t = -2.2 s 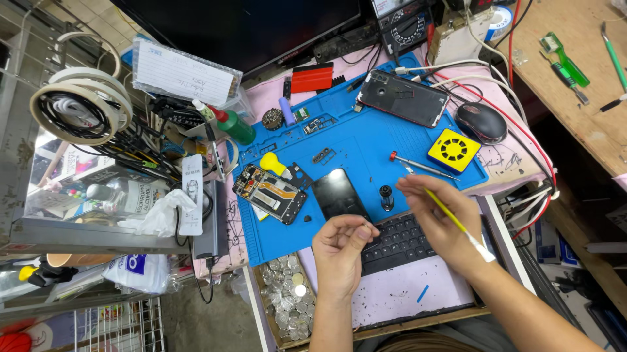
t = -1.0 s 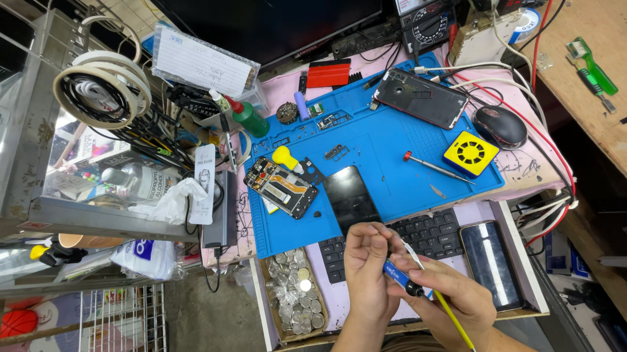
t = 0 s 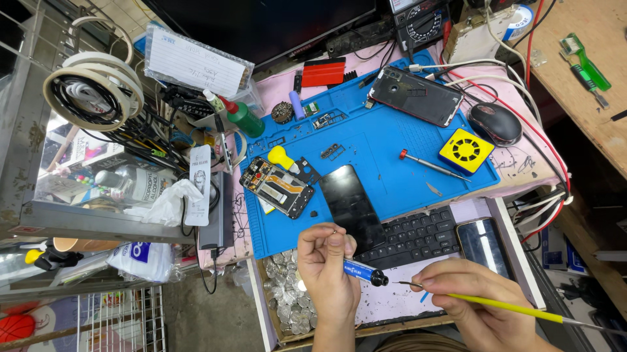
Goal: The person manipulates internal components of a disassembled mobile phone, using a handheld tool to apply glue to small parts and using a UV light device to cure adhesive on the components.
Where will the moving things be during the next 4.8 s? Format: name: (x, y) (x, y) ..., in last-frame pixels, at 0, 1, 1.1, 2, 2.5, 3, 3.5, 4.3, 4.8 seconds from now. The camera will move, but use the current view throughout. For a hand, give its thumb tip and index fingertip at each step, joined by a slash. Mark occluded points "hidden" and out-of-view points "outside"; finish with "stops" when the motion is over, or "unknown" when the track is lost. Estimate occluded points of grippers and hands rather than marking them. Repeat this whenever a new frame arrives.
blue glue tube with black nozzle: (363, 273) (368, 279) (369, 278) (398, 189) (395, 182) stops
yellow-handled blade tool: (509, 307) (465, 240) (465, 242) (412, 208) (406, 198) (451, 276) (445, 300) (419, 284) (402, 290)
tiny phone component: (334, 232) (337, 237) (340, 239) (363, 252) (376, 259) (383, 266) (376, 273) (381, 287) (391, 292)
left hand: (336, 235)/(331, 235) (342, 240)/(333, 240) (344, 237)/(338, 235) (348, 234)/(341, 232) (378, 263)/(371, 258) (385, 272)/(376, 264) (382, 286)/(367, 273) (380, 288)/(380, 278) (389, 298)/(390, 284)
right hand: (436, 298)/(430, 284) (443, 263)/(425, 261) (448, 260)/(429, 260) (398, 194)/(404, 170) (398, 190)/(400, 163) (436, 252)/(435, 236) (450, 302)/(420, 280) (432, 293)/(421, 275) (413, 294)/(405, 287)

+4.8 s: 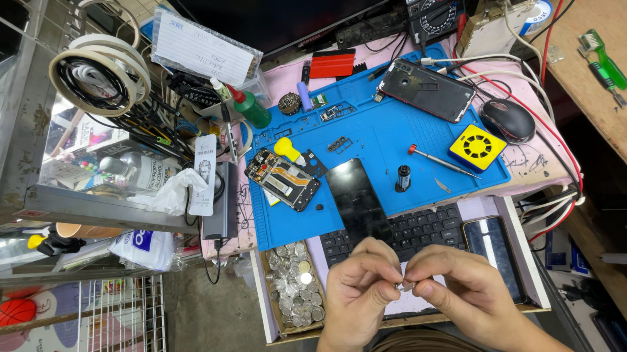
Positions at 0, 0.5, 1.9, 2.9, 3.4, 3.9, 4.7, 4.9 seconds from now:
yellow-handled blade tool: (409, 285) (409, 283) (418, 282) (465, 307) (421, 291) (419, 288) (420, 290) (426, 291)
left hand: (397, 292)/(398, 278) (401, 295)/(400, 281) (397, 280)/(391, 272) (403, 288)/(395, 275) (392, 290)/(393, 281) (382, 282)/(389, 274) (397, 291)/(386, 276) (400, 295)/(392, 279)
right hand: (421, 288)/(412, 281) (419, 285)/(411, 278) (431, 282)/(426, 268) (437, 311)/(434, 290) (432, 299)/(425, 296) (436, 297)/(421, 287) (434, 298)/(427, 278) (449, 294)/(434, 273)

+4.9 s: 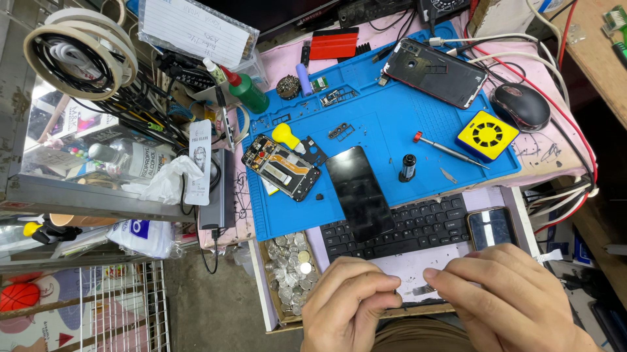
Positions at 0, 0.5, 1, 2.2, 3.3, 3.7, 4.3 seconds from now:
blue glue tube with black nozzle: (408, 168) (408, 168) (408, 168) (411, 168) (365, 252) (366, 255) (344, 258)
yellow-handled blade tool: (427, 289) (424, 292) (422, 290) (404, 208) (419, 255) (423, 261) hidden
tiny phone component: (397, 291) (401, 296) (401, 294) (369, 235) hidden hidden hidden
left hand: (401, 293)/(392, 277) (406, 298)/(397, 282) (402, 294)/(398, 279) (370, 237)/(369, 229) (326, 225)/(330, 220) (325, 227)/(326, 223) (295, 232)/(297, 227)
right hand: (451, 292)/(436, 271) (449, 296)/(434, 276) (449, 296)/(433, 274) (398, 176)/(407, 155) (391, 273)/(391, 243) (391, 278)/(391, 250) (402, 280)/(395, 259)

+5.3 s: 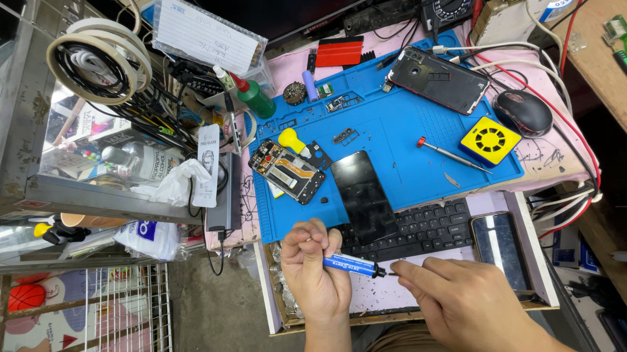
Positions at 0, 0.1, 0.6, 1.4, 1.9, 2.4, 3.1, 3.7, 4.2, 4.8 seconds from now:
blue glue tube with black nozzle: (354, 266) (355, 269) (353, 269) (352, 266) (351, 267) (352, 267) (354, 279) (370, 266) (427, 175) (423, 178)
yellow-handled blade tool: (394, 275) (391, 281) (391, 289) (395, 282) (393, 282) hidden hidden hidden hidden hidden
left hand: (309, 244)/(309, 239) (309, 241)/(311, 235) (314, 227)/(316, 225) (304, 235)/(308, 230) (304, 241)/(307, 236) (311, 251)/(310, 250) (310, 246)/(314, 243) (329, 227)/(338, 222) (344, 231)/(345, 225) (370, 263)/(371, 257)
right hand: (412, 286)/(397, 266) (406, 291)/(394, 275) (404, 293)/(394, 286) (407, 298)/(396, 289) (401, 296)/(395, 288) (399, 275)/(391, 261) (400, 299)/(396, 297) (378, 280)/(369, 248) (416, 185)/(428, 164) (431, 204)/(446, 177)

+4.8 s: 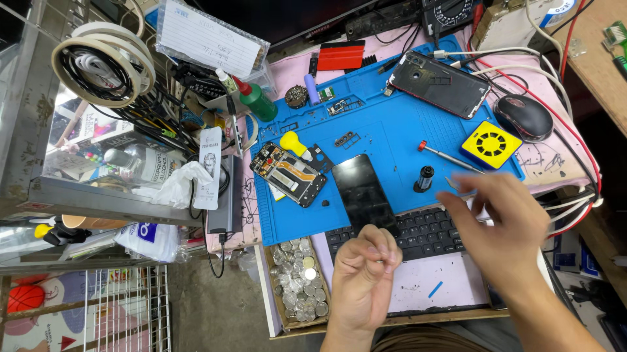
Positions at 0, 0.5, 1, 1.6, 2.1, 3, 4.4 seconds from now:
yellow-handled blade tool: hidden (485, 309) (493, 323) (496, 287) (480, 279) (477, 280) (511, 299)
tiny phone component: hidden (414, 273) (424, 288) (432, 293) (422, 292) (419, 296) (425, 305)
left hand: (375, 265)/(376, 259) (409, 276)/(408, 274) (419, 293)/(419, 289) (390, 276)/(400, 275) (422, 294)/(406, 285) (426, 306)/(415, 287) (435, 339)/(422, 298)
right hand: (435, 206)/(450, 180) (421, 276)/(427, 261) (428, 288)/(438, 279) (444, 301)/(442, 295) (439, 300)/(435, 296) (429, 301)/(429, 296) (436, 312)/(436, 294)

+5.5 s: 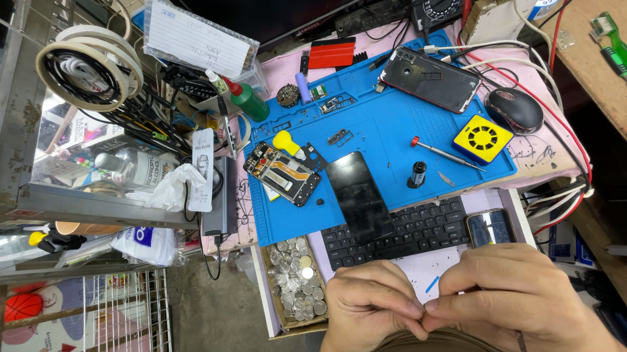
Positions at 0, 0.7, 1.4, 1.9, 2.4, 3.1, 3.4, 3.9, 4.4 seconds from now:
yellow-handled blade tool: (520, 341) (509, 335) (499, 330) (493, 321) (487, 306) (470, 283) (469, 282) (470, 287) hidden
tiny phone component: (422, 313) (415, 315) (406, 306) (407, 312) (410, 312) (407, 288) (405, 288) (377, 285) (382, 289)
left hand: (429, 330)/(416, 308) (414, 335)/(404, 315) (409, 326)/(395, 309) (402, 331)/(386, 287) (410, 316)/(377, 285) (411, 295)/(372, 269) (405, 293)/(368, 253) (379, 294)/(347, 240) (379, 299)/(357, 236)
right hand: (433, 335)/(437, 308) (433, 318)/(436, 304) (420, 315)/(415, 298) (418, 319)/(414, 305) (422, 319)/(415, 306) (420, 294)/(416, 290) (416, 295)/(412, 291) (417, 298)/(410, 285) (452, 299)/(439, 301)

